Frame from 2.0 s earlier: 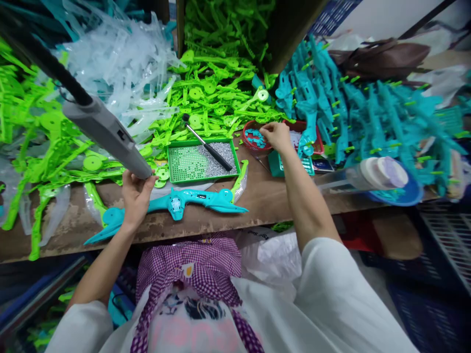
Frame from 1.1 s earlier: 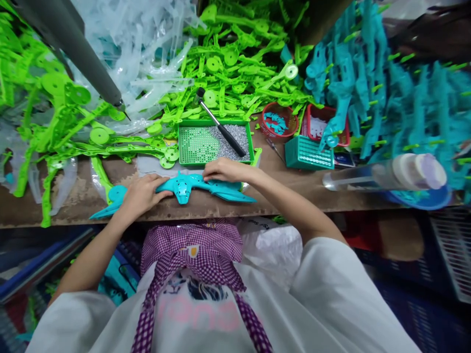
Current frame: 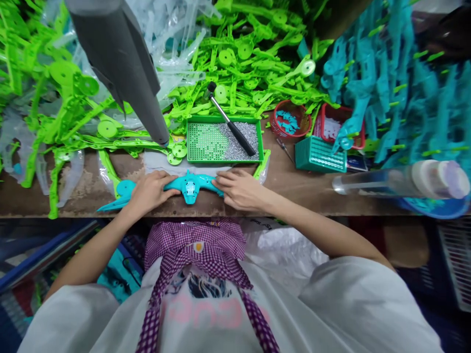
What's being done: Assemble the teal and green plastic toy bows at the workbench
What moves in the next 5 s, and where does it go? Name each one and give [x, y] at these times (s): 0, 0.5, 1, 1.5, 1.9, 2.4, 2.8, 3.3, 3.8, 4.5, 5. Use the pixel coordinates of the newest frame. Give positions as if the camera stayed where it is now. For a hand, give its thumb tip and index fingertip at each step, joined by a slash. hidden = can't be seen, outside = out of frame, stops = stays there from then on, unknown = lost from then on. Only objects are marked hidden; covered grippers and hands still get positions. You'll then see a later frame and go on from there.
teal and green toy bow: [190, 186] [190, 186] [188, 186] [189, 185] [190, 186] [189, 186] [190, 186] [190, 186] [188, 187] [193, 186] [205, 183]
grey electric screwdriver: [129, 69] [129, 69] [197, 55] [249, 108] [246, 110] [261, 138] [251, 141] [255, 143] [257, 141] [177, 65] [177, 65]
left hand: [179, 190]/[177, 176] [180, 190]/[177, 176] [179, 191]/[178, 177] [180, 191]/[177, 177] [179, 191]/[177, 177] [179, 190]/[177, 177] [180, 190]/[178, 177] [180, 191]/[178, 177] [178, 193]/[179, 176] [124, 188]/[121, 190] [149, 185]/[149, 180]
right hand: [220, 194]/[211, 185] [205, 127]/[204, 98] [159, 65]/[167, 95] [216, 116]/[203, 116] [216, 113]/[204, 119] [240, 148]/[218, 149] [221, 156]/[209, 154] [220, 159]/[212, 158] [224, 158]/[212, 152] [159, 199]/[153, 180] [179, 192]/[172, 176]

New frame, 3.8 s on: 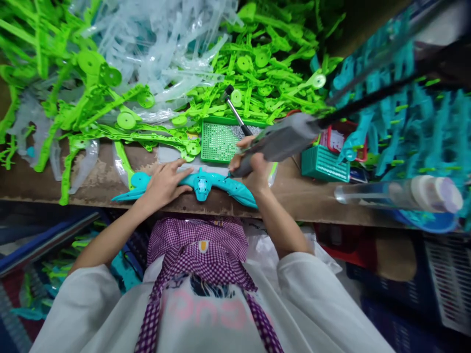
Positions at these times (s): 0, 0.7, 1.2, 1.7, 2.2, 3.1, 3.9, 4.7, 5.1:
teal and green toy bow: [202, 183] [208, 182] [222, 179] [230, 178] stops
grey electric screwdriver: [276, 143] [206, 64] [206, 64] [206, 64] [247, 88] [249, 102] [218, 129] [207, 123] [244, 131]
left hand: [190, 189]/[192, 172] [139, 178]/[133, 181] [164, 178]/[162, 173] [174, 177]/[173, 171] [171, 175]/[167, 173] [173, 175]/[170, 172] [172, 176]/[169, 170] [173, 174]/[171, 174] [167, 204]/[161, 192]
right hand: [252, 155]/[234, 150] [170, 193]/[165, 174] [190, 188]/[185, 171] [197, 191]/[194, 171] [215, 99]/[214, 93] [234, 106]/[216, 106] [189, 160]/[161, 154] [176, 150]/[166, 149] [217, 156]/[206, 156]

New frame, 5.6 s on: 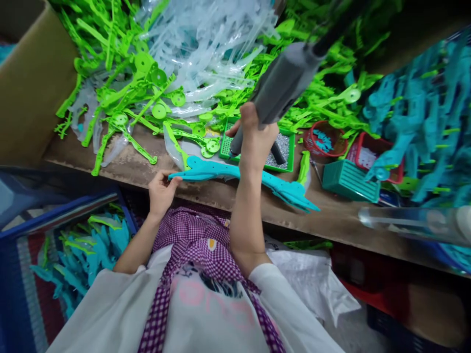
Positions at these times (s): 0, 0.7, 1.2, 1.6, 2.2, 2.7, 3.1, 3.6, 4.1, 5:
teal and green toy bow: [248, 175] [255, 173] [248, 169] [244, 170] [242, 169] [239, 176] [244, 179] [248, 179] [252, 178] [261, 176]
grey electric screwdriver: [276, 93] [354, 170] [287, 176] [304, 191] [298, 197] [276, 113] [278, 109] [190, 46] stops
thin metal tweezers: [318, 175] [318, 175] [318, 175] [318, 175] [318, 175] [318, 175] [318, 175] [318, 175] [283, 173] [201, 170]
left hand: [181, 174]/[175, 174] [184, 149]/[176, 156] [184, 147]/[175, 154] [184, 147]/[176, 155] [184, 146]/[176, 155] [176, 156]/[171, 156] [187, 174]/[180, 179] [187, 176]/[176, 180] [188, 176]/[179, 177] [191, 155]/[183, 162]
right hand: [246, 99]/[239, 115] [355, 209]/[272, 142] [253, 211]/[218, 143] [240, 196]/[217, 148] [261, 220]/[223, 161] [264, 119]/[237, 113] [257, 144]/[266, 126] [329, 177]/[326, 177] unknown

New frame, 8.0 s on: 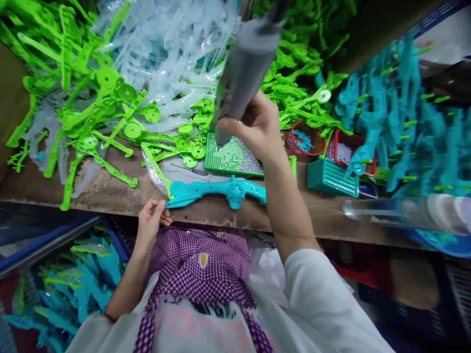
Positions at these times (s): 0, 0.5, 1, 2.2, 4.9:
grey electric screwdriver: [241, 78] [246, 106] [254, 104] [172, 186] [201, 167]
right hand: [219, 109]/[218, 96] [227, 106]/[213, 114] [240, 107]/[224, 109] [133, 217]/[146, 204] [170, 189]/[179, 179]

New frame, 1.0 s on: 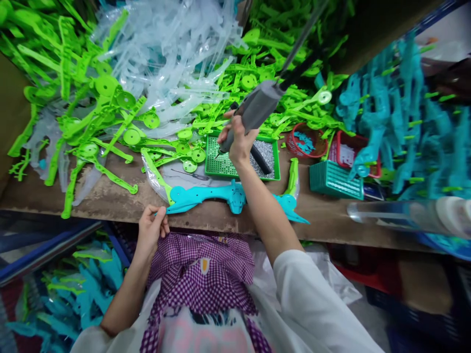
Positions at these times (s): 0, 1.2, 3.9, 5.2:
grey electric screwdriver: [252, 111] [168, 198] [201, 174] [266, 132]
right hand: [239, 113]/[223, 115] [131, 227]/[145, 213] [169, 198]/[178, 186] [248, 139]/[233, 141]

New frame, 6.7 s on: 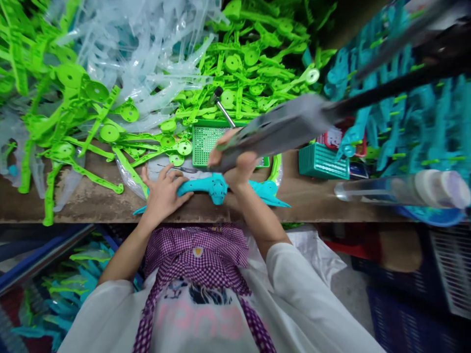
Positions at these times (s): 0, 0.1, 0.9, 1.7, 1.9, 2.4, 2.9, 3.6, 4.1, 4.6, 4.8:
grey electric screwdriver: [274, 132] [281, 112] [288, 113] [297, 151] [275, 147] [305, 136] [265, 114] [263, 114] [397, 155] [457, 173] hidden
right hand: [229, 150]/[210, 145] [243, 135]/[220, 134] [269, 129]/[244, 127] [269, 172]/[245, 154] [250, 165]/[234, 155] [273, 143]/[247, 139] [241, 120]/[231, 124] [241, 120]/[231, 125] [364, 170]/[316, 152] [405, 195]/[330, 173] unknown

